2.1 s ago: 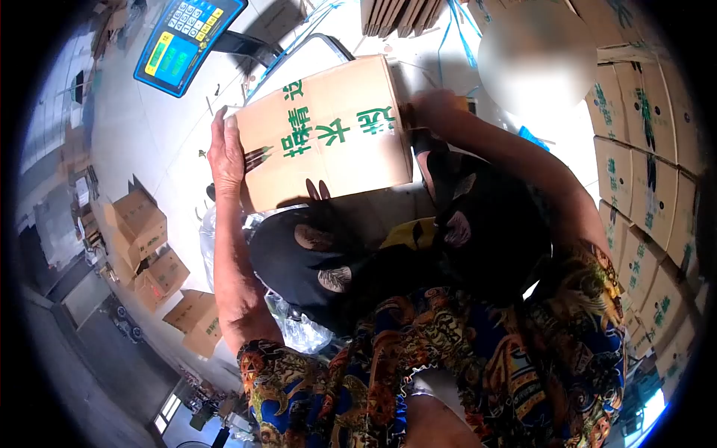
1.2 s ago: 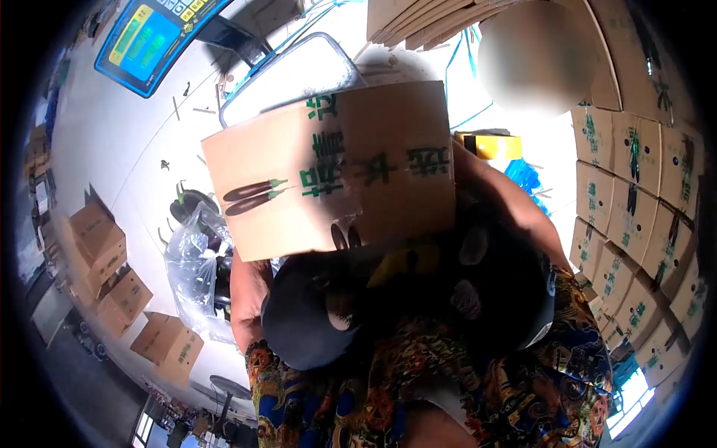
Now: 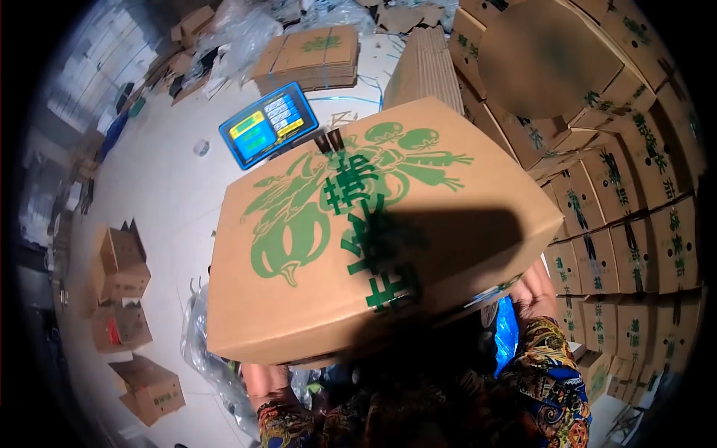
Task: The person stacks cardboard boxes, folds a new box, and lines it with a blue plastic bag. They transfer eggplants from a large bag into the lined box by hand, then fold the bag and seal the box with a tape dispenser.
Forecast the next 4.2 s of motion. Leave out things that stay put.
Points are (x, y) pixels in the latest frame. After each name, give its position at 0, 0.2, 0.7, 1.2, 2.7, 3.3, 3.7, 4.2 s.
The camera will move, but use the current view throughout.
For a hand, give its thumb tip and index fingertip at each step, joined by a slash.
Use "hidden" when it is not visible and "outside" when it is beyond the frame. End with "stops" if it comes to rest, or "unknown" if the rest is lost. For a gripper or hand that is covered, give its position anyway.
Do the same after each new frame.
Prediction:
sealed cardboard box with green print: (375, 230) (379, 238) (363, 233) (373, 197) hidden (633, 34) (616, 25) outside
left hand: (251, 356)/(261, 350) (258, 371)/(267, 365) (270, 307)/(280, 303) (281, 262)/(290, 258) (635, 50)/outside outside outside outside
right hand: (521, 241)/(526, 235) (517, 249)/(521, 243) (465, 222)/(464, 218) (467, 205)/(452, 202) (645, 87)/(658, 99) (665, 93)/(666, 111) unknown

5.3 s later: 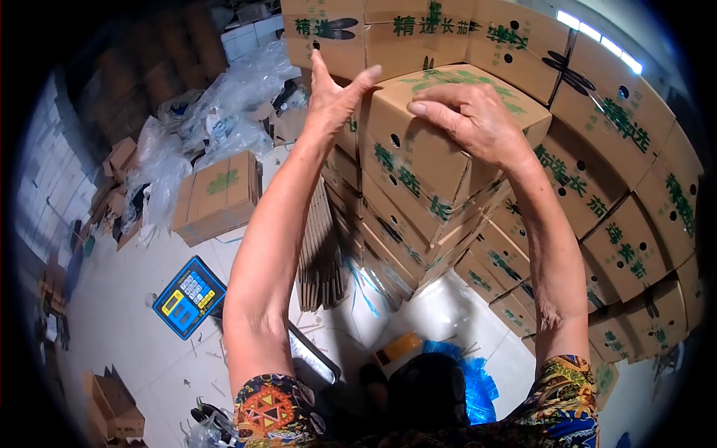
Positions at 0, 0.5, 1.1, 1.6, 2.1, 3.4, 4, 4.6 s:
foldable empty cardboard box: hidden hidden (281, 271) (265, 261) (226, 293) outside outside outside
left hand: (378, 74)/(313, 55) (361, 86)/(313, 60) (298, 190)/(293, 185) (293, 255)/(290, 251) (234, 273)/(228, 270) (181, 357)/(167, 342) (179, 375)/(162, 352) (218, 426)/(201, 433)
right hand: (417, 102)/(425, 111) (421, 99)/(427, 106) (386, 273)/(388, 266) (309, 286)/(299, 258) (320, 286)/(307, 259) (316, 440)/(312, 433) (286, 394)/(292, 387) (248, 372)/(251, 367)

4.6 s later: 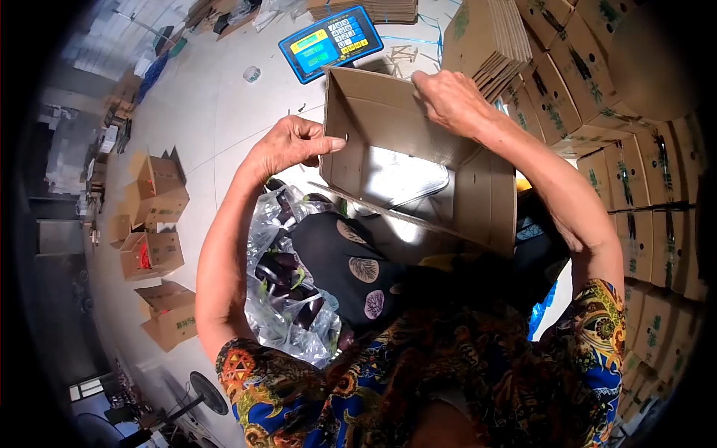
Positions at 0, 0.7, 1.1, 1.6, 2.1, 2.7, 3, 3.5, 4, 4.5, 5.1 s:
foldable empty cardboard box: (417, 162) (423, 141) (430, 145) (420, 144) (416, 139) (403, 146) (409, 139) (389, 142) (423, 145) (407, 151) (406, 146)
yellow tape dispenser: (522, 184) (522, 184) (522, 184) (522, 184) (522, 184) (522, 184) (522, 184) (522, 184) (522, 184) (513, 194) (546, 106)
left hand: (339, 146)/(302, 155) (356, 140)/(350, 149) (357, 139)/(356, 148) (316, 128)/(310, 101) (331, 105)/(315, 98) (348, 100)/(349, 94) (331, 107)/(336, 104) (304, 99)/(332, 94) (335, 104)/(337, 101) (337, 101)/(338, 100) (332, 105)/(334, 101)
right hand: (422, 91)/(430, 87) (427, 81)/(432, 75) (402, 130)/(397, 100) (386, 162)/(365, 135) (433, 102)/(454, 84) (426, 167)/(420, 123) (426, 112)/(440, 84) (432, 115)/(444, 89) (474, 94)/(470, 90) (510, 196)/(507, 187) (539, 119)/(540, 97)

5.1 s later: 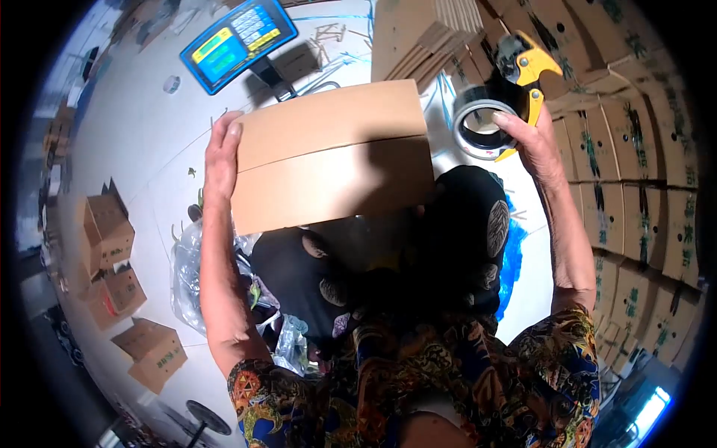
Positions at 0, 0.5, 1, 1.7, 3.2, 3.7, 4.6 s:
foldable empty cardboard box: (330, 159) (303, 170) (230, 235) (230, 235) (296, 174) (305, 167) (317, 165)
yellow tape dispenser: (510, 99) (272, 142) (233, 170) (226, 173) (264, 157) (272, 150) (324, 147)
left hand: (236, 125)/(241, 117) (234, 129)/(240, 117) (215, 152)/(249, 145) (225, 146)/(242, 148) (265, 167)/(263, 172) (270, 142)/(276, 138) (277, 102)/(269, 93)
right hand: (500, 117)/(500, 81) (317, 164)/(323, 101) (315, 170)/(316, 110) (294, 182)/(299, 116) (314, 166)/(308, 116) (317, 164)/(318, 114) (381, 151)/(373, 108)

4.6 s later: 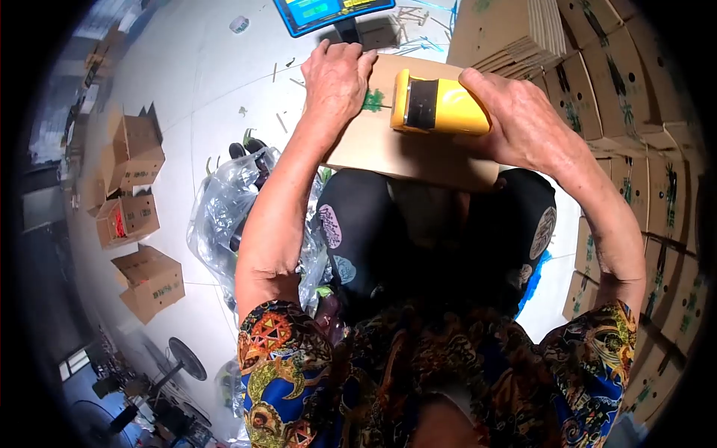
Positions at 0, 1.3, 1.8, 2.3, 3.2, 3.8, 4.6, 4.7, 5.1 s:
foldable empty cardboard box: (409, 125) (427, 122) (425, 124) (429, 124) (380, 118) (410, 146) (379, 166) (378, 161) (383, 163)
yellow tape dispenser: (439, 106) (513, 167) (481, 135) (498, 181) (515, 202) stops
left hand: (374, 59)/(364, 48) (370, 58)/(359, 52) (368, 60)/(360, 52) (371, 59)/(362, 50) (293, 52)/(278, 60) (311, 66)/(306, 68) (312, 107)/(313, 97) (303, 110)/(308, 102) (310, 128)/(305, 122)
right hand: (471, 132)/(477, 91) (527, 183)/(541, 167) (492, 144)/(489, 136) (508, 197)/(516, 177) (464, 107)/(447, 103) (424, 212)/(397, 165) (427, 112)/(426, 114) (444, 107)/(438, 112) (454, 107)/(449, 116)

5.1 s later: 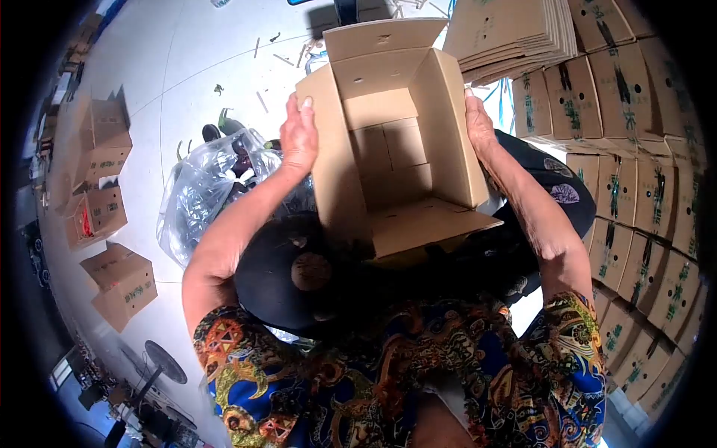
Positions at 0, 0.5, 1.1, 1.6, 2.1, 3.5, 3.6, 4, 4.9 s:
foldable empty cardboard box: (392, 146) (401, 148) (405, 135) stops
blue plastic bag: hidden hidden (517, 261) (503, 261) (500, 260) (636, 70) outside outside (531, 98)
left hand: (311, 102)/(302, 96) (314, 116)/(320, 116) (313, 178)/(315, 166) (319, 171)/(324, 156) (279, 112)/(281, 103) unknown
right hand: (468, 92)/(456, 101) (458, 113)/(454, 103) (532, 258)/(534, 258) (509, 271)/(511, 271) (501, 284)/(504, 282) (571, 193)/(575, 171) (548, 157)/(546, 137) (378, 142)/(374, 127) (590, 99)/(520, 96)

